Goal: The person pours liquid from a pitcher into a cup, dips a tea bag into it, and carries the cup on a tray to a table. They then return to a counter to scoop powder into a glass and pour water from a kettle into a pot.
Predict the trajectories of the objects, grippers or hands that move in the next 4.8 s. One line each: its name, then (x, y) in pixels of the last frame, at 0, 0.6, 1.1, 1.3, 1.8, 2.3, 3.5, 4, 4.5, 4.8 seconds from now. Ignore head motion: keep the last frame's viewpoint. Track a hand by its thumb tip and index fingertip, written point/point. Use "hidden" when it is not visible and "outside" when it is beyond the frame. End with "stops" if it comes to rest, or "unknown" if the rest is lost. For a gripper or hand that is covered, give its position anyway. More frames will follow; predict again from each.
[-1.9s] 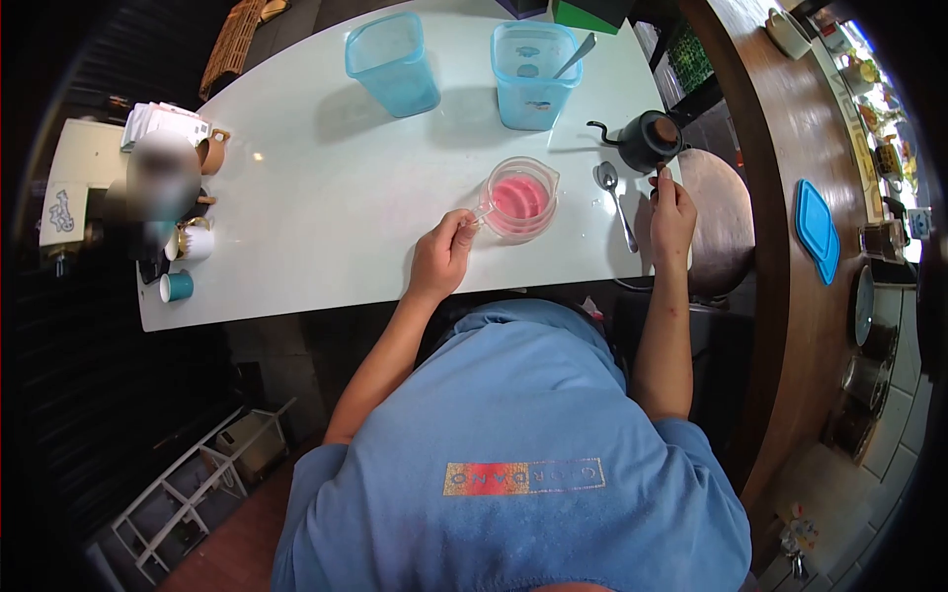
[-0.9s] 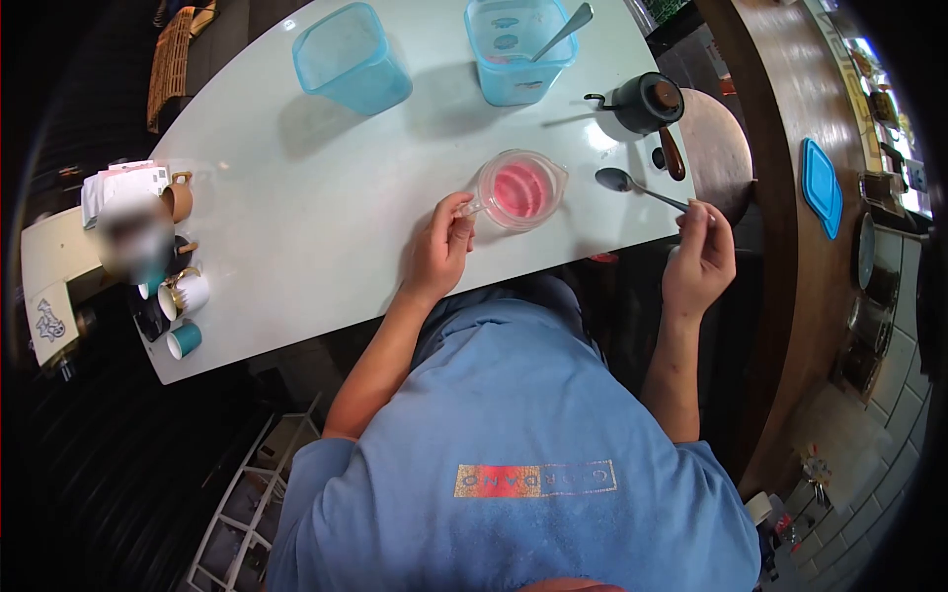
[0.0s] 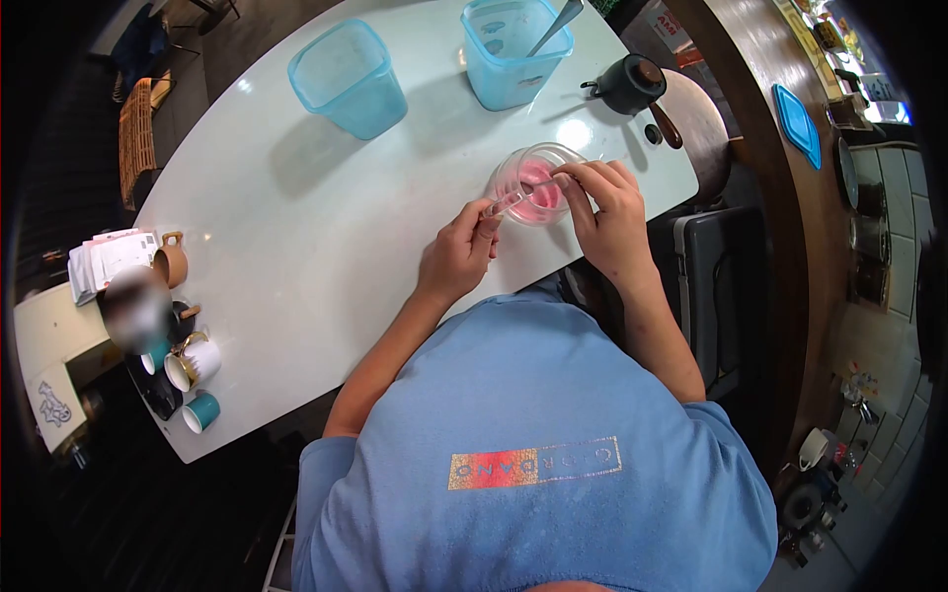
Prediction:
metal spoon: (541, 184) (550, 190) (541, 179) (565, 187) (548, 187) (560, 172) stops
round black pot lid with wooden knob: (646, 73) (646, 73) (646, 73) (646, 73) (646, 73) (646, 73) (655, 105) (682, 165) (673, 171) (673, 171)
left hand: (497, 212)/(498, 211) (497, 213)/(498, 213) (497, 213)/(498, 206) (498, 213)/(499, 207) (498, 213)/(498, 210) (499, 211)/(502, 210) (494, 212)/(495, 206) (494, 215)/(486, 202) (633, 196)/(617, 158) (676, 176)/(646, 126)
right hand: (566, 180)/(560, 168) (571, 182)/(569, 172) (558, 182)/(551, 168) (571, 175)/(571, 167) (570, 177)/(564, 163) (612, 156)/(622, 130) (645, 107)/(663, 95) (679, 166)/(696, 159) (683, 179)/(703, 165) (731, 240)/(741, 228)

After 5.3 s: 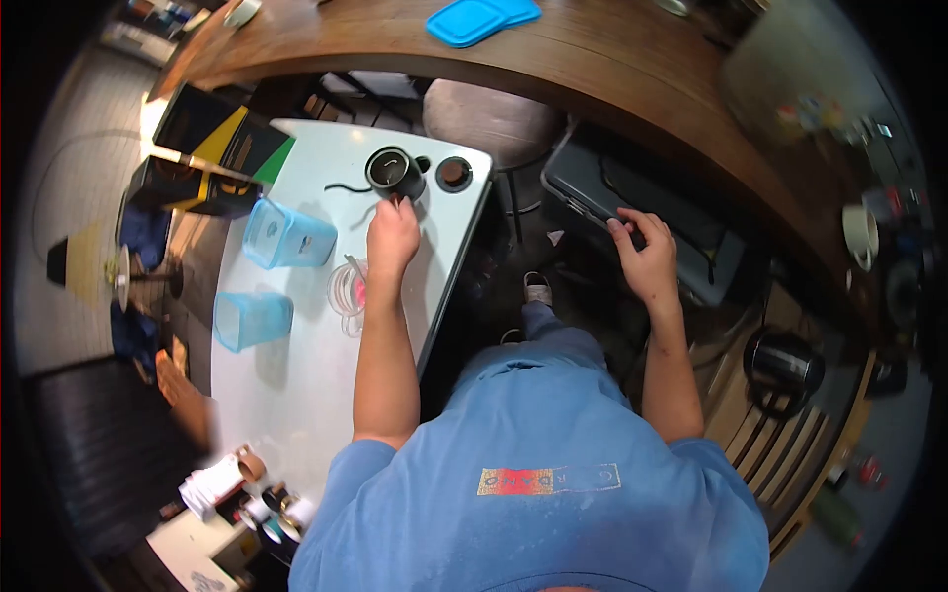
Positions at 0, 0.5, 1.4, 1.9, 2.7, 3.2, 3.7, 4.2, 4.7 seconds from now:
black gooseneck pot with wooden handle: (394, 173) (494, 270) (768, 337) (786, 318) (802, 339) (794, 338) stops
steel and black electric kettle: (782, 370) (782, 370) (785, 362) (816, 385) (824, 407) (822, 401) (821, 400) (821, 403) (821, 408)
left hand: (405, 192)/(396, 203) (485, 316)/(479, 312) (753, 365)/(744, 353) (768, 338)/(757, 322) (777, 345)/(767, 336) (767, 346)/(756, 338) stops
right hand: (614, 222)/(623, 210) (731, 361)/(733, 365) (782, 395)/(777, 393) (826, 441)/(815, 432) (875, 447)/(846, 438) (884, 430)/(854, 425) (884, 427)/(853, 421) (882, 430)/(851, 426) (880, 437)/(850, 430)

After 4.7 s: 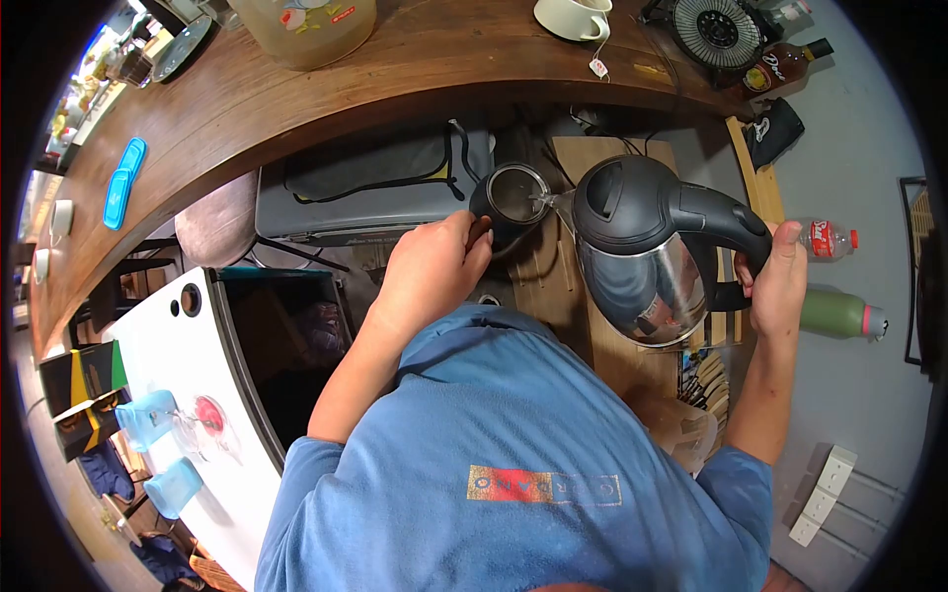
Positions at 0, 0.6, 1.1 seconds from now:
black gooseneck pot with wooden handle: (512, 198) (530, 204) (537, 208)
steel and black electric kettle: (641, 246) (653, 258) (653, 265)
left hand: (486, 234)/(467, 236) (504, 234)/(485, 234) (511, 238)/(497, 234)
right hand: (793, 211)/(733, 233) (797, 236)/(743, 254) (788, 241)/(739, 269)

